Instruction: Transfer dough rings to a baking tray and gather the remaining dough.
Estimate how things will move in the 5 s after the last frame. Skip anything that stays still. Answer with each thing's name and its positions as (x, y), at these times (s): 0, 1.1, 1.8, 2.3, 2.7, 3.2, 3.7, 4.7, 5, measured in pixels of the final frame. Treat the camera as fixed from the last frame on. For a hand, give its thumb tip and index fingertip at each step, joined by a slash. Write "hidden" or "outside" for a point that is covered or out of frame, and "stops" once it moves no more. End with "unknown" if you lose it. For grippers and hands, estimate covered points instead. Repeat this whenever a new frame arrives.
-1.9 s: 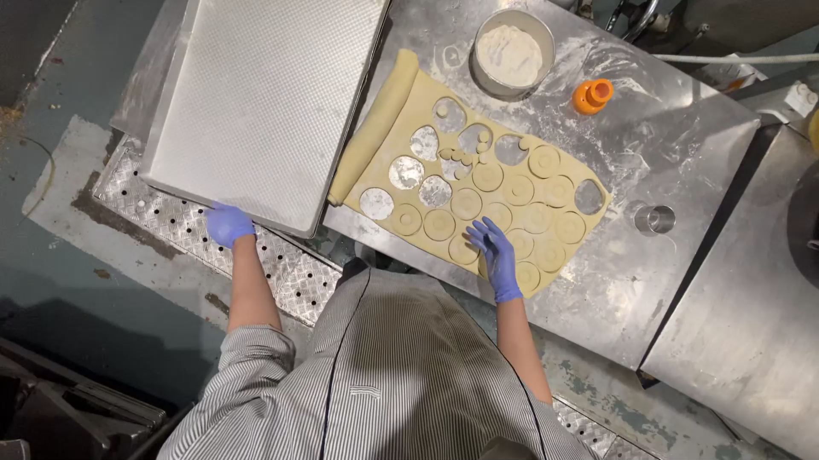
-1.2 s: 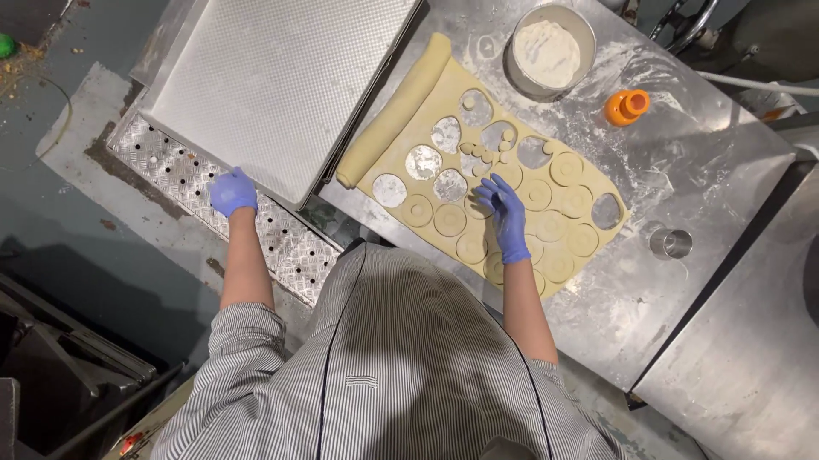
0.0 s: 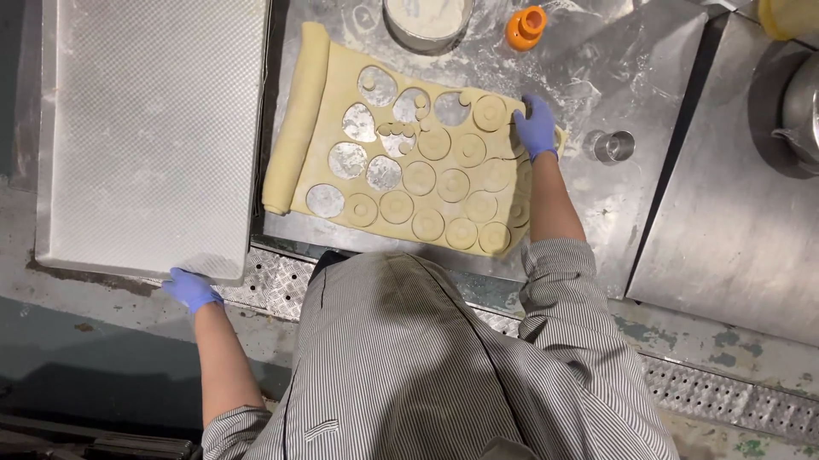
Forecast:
metal baking tray: (154, 130) (150, 113) stops
dough ring: (489, 112) (437, 149) (379, 146) (245, 10) stops
dough ring: (505, 143) (505, 143) (505, 143) (505, 143) (505, 143) (519, 137) (459, 152) (212, 12) (197, 4)
left hand: (168, 267)/(172, 270) (438, 142)/(445, 136) (359, 132)/(379, 130) outside outside (389, 144)/(395, 136) (423, 154)/(425, 138) (182, 0)/outside outside
right hand: (520, 107)/(529, 91) (448, 148)/(450, 134) (427, 146)/(437, 136) (448, 178)/(459, 168) (482, 173)/(493, 165) (507, 133)/(519, 128) (463, 148)/(470, 137) (454, 144)/(467, 134) (451, 156)/(461, 147)

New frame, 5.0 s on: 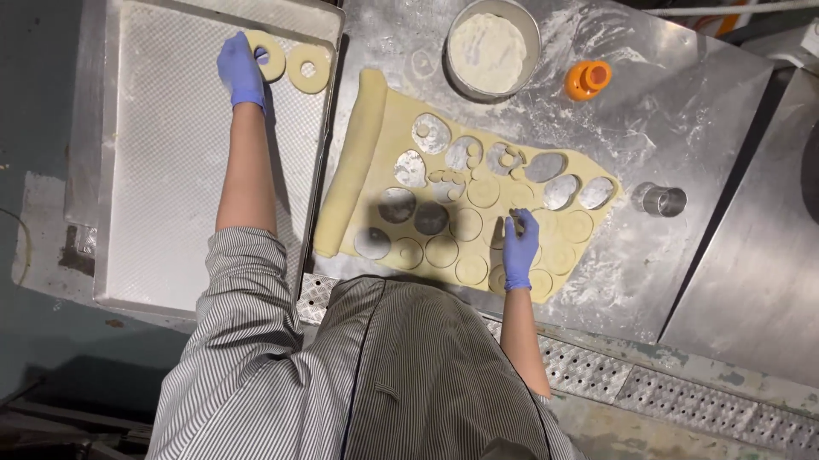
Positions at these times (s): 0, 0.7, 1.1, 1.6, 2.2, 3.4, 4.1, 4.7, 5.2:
cut dough sheet: (463, 192) (463, 192) (463, 192) (463, 192) (473, 208) (473, 217) (464, 202) stops
dough ring: (517, 197) (517, 197) (522, 198) (518, 209) (553, 200) (459, 219) (437, 223) (397, 174) (223, 54)
dough ring: (482, 190) (482, 190) (482, 190) (482, 190) (482, 190) (482, 190) (482, 190) (492, 192) (489, 206)
left hand: (239, 29)/(250, 34) (424, 208)/(426, 193) (410, 213)/(412, 200) (444, 218)/(450, 207) (466, 223)/(471, 212) (460, 221)/(452, 194) (436, 218)/(441, 212) (383, 160)/(400, 158) (197, 33)/(208, 35)
right hand: (507, 219)/(518, 210) (539, 189)/(557, 179) (532, 194)/(546, 193) (521, 213)/(523, 202) (546, 209)/(554, 195) (488, 221)/(492, 204) (502, 189)/(500, 184) (485, 193)/(506, 179) (495, 207)/(506, 204)

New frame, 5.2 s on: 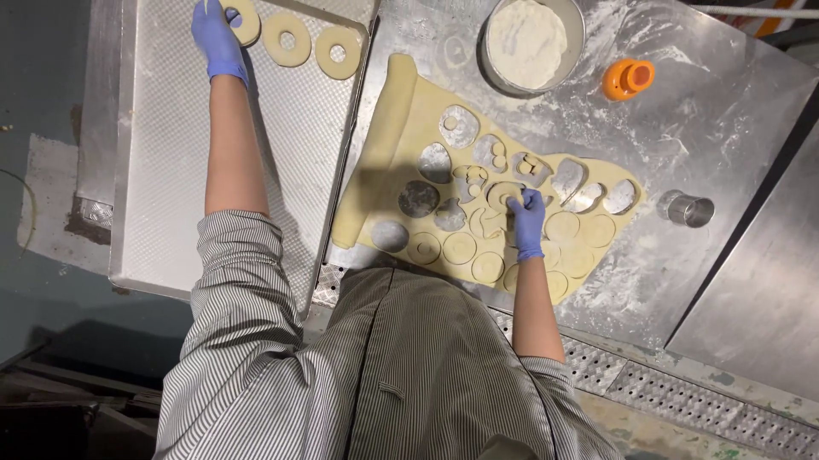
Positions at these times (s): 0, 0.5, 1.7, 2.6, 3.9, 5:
dough ring: (504, 197) (493, 202) (186, 22) outside stops
dough ring: (598, 230) (598, 230) (598, 230) (598, 230) (598, 230) (509, 214)
left hand: outside (447, 162)/(455, 150) (167, 20)/(173, 5) (221, 43)/(217, 44) (458, 210)/(466, 198) (509, 232)/(518, 217)
right hand: (511, 198)/(522, 195) (507, 206)/(507, 186) (511, 217)/(529, 205) (530, 228)/(547, 217) (632, 223)/(634, 224) (527, 235)/(540, 221)

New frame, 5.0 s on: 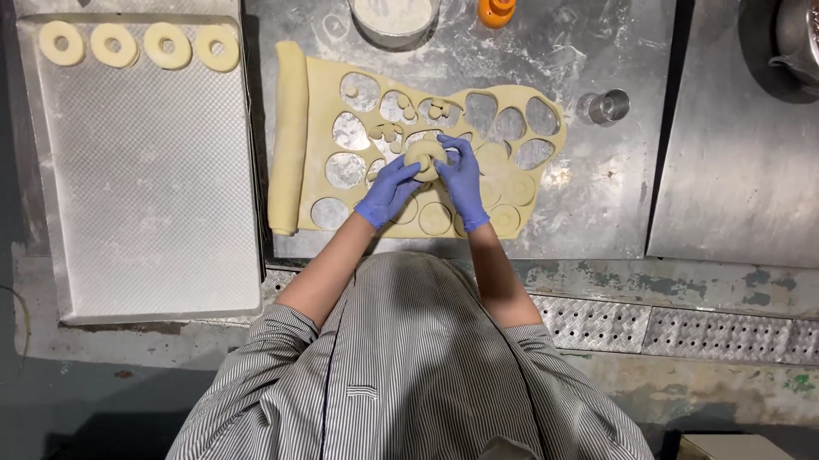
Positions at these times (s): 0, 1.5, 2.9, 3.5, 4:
dough ring: (425, 158) (225, 105) (219, 101) stops
dough ring: (491, 157) (491, 157) (407, 151) (322, 143) (186, 96)
left hand: (414, 163)/(424, 151) (186, 92)/(195, 91) (398, 152)/(404, 142) (292, 137)/(316, 129) (151, 82)/(166, 85)
right hand: (434, 163)/(441, 145) (493, 172)/(506, 160) (418, 162)/(425, 137) (445, 162)/(459, 145) (454, 172)/(466, 156)

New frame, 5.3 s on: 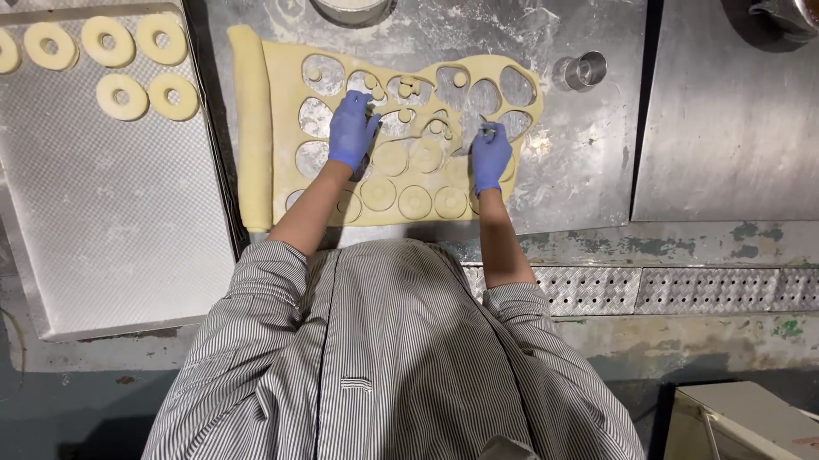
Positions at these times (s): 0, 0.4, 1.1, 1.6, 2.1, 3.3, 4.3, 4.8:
dough ring: (390, 157) (393, 157) (358, 145) (347, 150) (80, 104) stops
dough ring: (425, 156) (425, 156) (409, 168) (369, 149) (405, 171) (339, 135) (18, 92) outside
left hand: (382, 117)/(374, 107) (396, 157)/(396, 148) (352, 145)/(360, 137) (322, 144)/(339, 137) (51, 97)/(52, 90) (326, 135)/(339, 124) outside outside
right hand: (472, 130)/(479, 124) (420, 157)/(429, 139) (406, 162)/(418, 136) (355, 147)/(363, 139) (406, 173)/(415, 153) (351, 127)/(357, 120) (388, 140)/(400, 122) (396, 144)/(403, 128)

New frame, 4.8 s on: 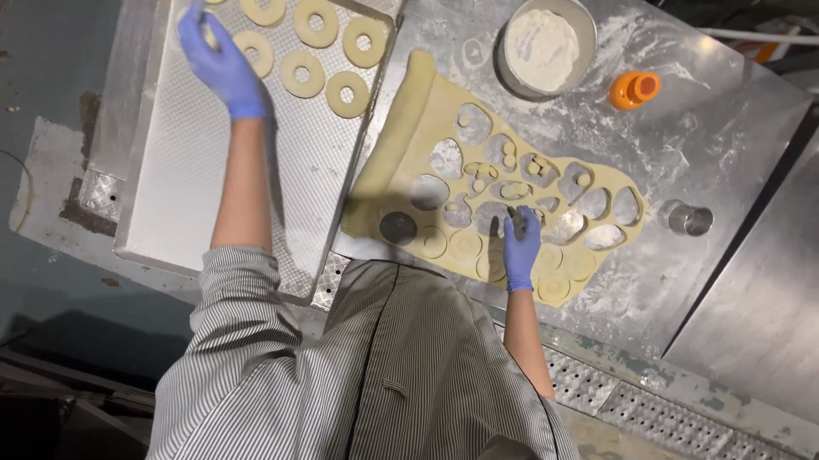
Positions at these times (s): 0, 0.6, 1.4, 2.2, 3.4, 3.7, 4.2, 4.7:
cut dough sheet: (494, 192) (494, 192) (494, 192) (494, 192) (494, 192) (492, 195) (496, 197) (507, 214)
dough ring: (431, 241) (431, 241) (431, 241) (420, 244) (479, 251) (480, 255) (474, 261) (468, 224)
left hand: (211, 19)/(201, 3) (421, 221)/(412, 210) (426, 212)/(429, 209) (405, 259)/(427, 229) (443, 263)/(460, 236) (462, 254)/(452, 251) (442, 230)/(440, 229) (466, 224)/(466, 211)
right hand: (508, 220)/(520, 209) (461, 236)/(459, 226) (456, 214)/(458, 204) (410, 241)/(417, 229) (476, 237)/(468, 233) (476, 240)/(464, 230) (476, 252)/(461, 233) (483, 236)/(494, 204)

